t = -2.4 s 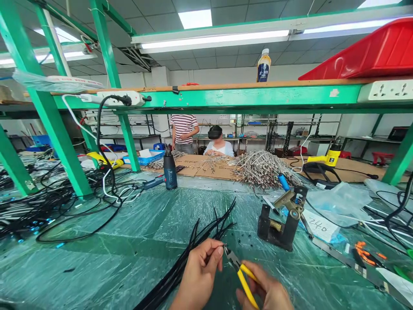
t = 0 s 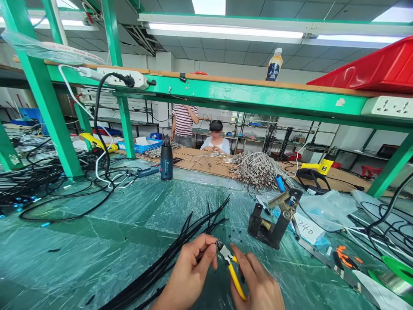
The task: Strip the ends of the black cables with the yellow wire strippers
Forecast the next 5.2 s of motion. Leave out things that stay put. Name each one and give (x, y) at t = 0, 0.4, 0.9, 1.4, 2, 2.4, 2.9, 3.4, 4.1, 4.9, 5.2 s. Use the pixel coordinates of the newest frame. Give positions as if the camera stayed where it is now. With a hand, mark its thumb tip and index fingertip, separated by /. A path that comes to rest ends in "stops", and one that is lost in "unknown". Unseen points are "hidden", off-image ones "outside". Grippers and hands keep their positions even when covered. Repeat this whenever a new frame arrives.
yellow wire strippers: (231, 263) (232, 264) (231, 263) (231, 265) (231, 261) (230, 263) (229, 266) (255, 256) (244, 254) (239, 256) (239, 256)
left hand: (217, 244)/(221, 254) (218, 245)/(220, 252) (218, 247)/(220, 252) (218, 246)/(221, 249) (217, 242)/(220, 253) (217, 245)/(220, 255) (218, 246)/(222, 249) (214, 236)/(218, 241) unknown
right hand: (238, 275)/(232, 246) (236, 273)/(234, 245) (238, 276)/(235, 244) (235, 276)/(230, 250) (238, 273)/(235, 244) (235, 274)/(233, 248) (229, 277)/(226, 256) (244, 257)/(246, 245) (238, 261)/(239, 249) (242, 266)/(238, 258) (242, 264)/(237, 258)

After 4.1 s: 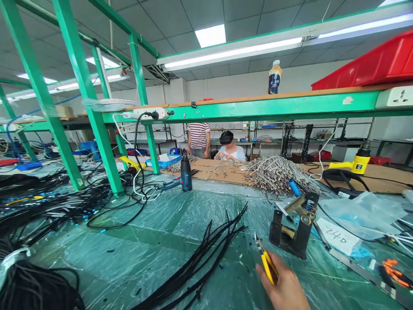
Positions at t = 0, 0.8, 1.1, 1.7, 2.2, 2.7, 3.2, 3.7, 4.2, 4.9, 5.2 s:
yellow wire strippers: (265, 257) (260, 259) (259, 258) (258, 258) (258, 254) (257, 258) (252, 262) stops
black cable: hidden hidden hidden (202, 224) (240, 227) (236, 237) (237, 240) (238, 244) (238, 244) (237, 243) (240, 246)
right hand: (260, 263)/(261, 254) (263, 269)/(259, 261) (263, 267)/(258, 260) (262, 269)/(258, 260) (262, 267)/(257, 253) (259, 269)/(254, 246) (257, 278)/(249, 251) (257, 280)/(248, 253) (256, 281)/(247, 252) (256, 279)/(247, 254) (259, 278)/(249, 248)

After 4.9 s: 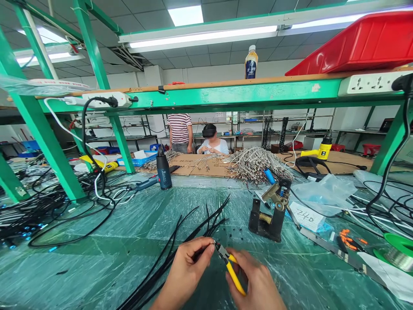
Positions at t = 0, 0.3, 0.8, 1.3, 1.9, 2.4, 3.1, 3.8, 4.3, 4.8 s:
black cable: (212, 244) (215, 246) (215, 248) (214, 251) (215, 252) (215, 247) (214, 246) stops
left hand: (216, 247)/(218, 251) (216, 248)/(220, 254) (216, 249)/(214, 268) (216, 251)/(209, 275) (216, 252)/(213, 275) (215, 251)/(221, 259) (216, 250)/(223, 251) (215, 247)/(220, 254) (213, 248)/(214, 265) (214, 248)/(213, 267)
right hand: (233, 276)/(224, 252) (236, 275)/(226, 246) (238, 274)/(227, 246) (240, 277)/(226, 245) (242, 277)/(227, 247) (237, 276)/(227, 247) (226, 286)/(220, 263) (239, 273)/(228, 240) (242, 279)/(227, 238) (242, 276)/(227, 240)

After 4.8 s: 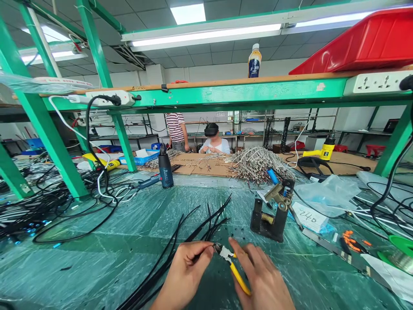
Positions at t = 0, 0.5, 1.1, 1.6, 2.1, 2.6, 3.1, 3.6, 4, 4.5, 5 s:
yellow wire strippers: (232, 262) (231, 271) (232, 263) (230, 269) (231, 267) (233, 265) (234, 262) stops
left hand: (217, 247)/(216, 265) (215, 245)/(218, 258) (218, 247)/(223, 258) (213, 241)/(219, 255) (213, 243)/(217, 256) (218, 245)/(225, 249) (219, 248)/(225, 249) (216, 248)/(224, 245) (217, 248)/(225, 248) (217, 248)/(224, 251) (216, 248)/(224, 247)
right hand: (244, 275)/(230, 239) (224, 291)/(217, 271) (239, 278)/(229, 245) (226, 285)/(216, 269) unknown

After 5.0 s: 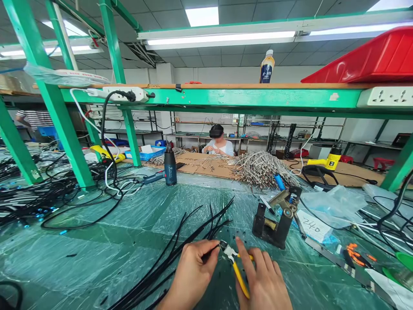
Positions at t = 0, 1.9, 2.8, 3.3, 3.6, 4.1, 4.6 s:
yellow wire strippers: (236, 262) hidden (246, 265) (263, 261) (261, 272) (256, 269) (249, 272)
black cable: (218, 245) (223, 236) (226, 248) (238, 260) (245, 273) (234, 252) (233, 252)
left hand: (221, 247)/(228, 247) (227, 236)/(232, 244) (229, 250)/(236, 257) (235, 267)/(242, 274) (243, 276)/(247, 299) (236, 253)/(239, 271) (235, 257)/(236, 278)

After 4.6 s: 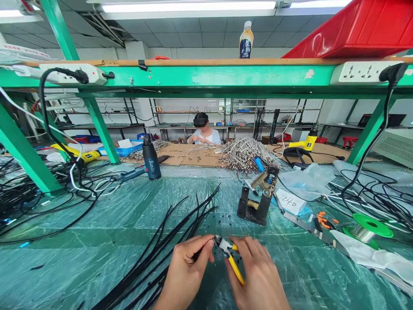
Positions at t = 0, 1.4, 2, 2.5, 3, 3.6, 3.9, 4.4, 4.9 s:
yellow wire strippers: (230, 253) (230, 256) (240, 251) (252, 240) (246, 250) (241, 257) (238, 256) (241, 253) (240, 247)
black cable: (213, 239) (212, 239) (216, 242) (219, 264) (228, 257) (222, 242) (218, 245) hidden hidden
left hand: (214, 243)/(216, 263) (213, 243)/(218, 256) (217, 242)/(220, 256) (218, 265)/(215, 277) (227, 256)/(230, 276) (220, 244)/(227, 245) (214, 243)/(225, 246) (235, 291)/outside (190, 239)/(192, 236)
right hand: (230, 260)/(230, 242) (231, 260)/(227, 246) (229, 254)/(227, 243) (241, 242)/(241, 262) (236, 247)/(237, 261) (235, 257)/(234, 258) (235, 260)/(233, 259) (234, 257)/(232, 255) (234, 246)/(230, 256)

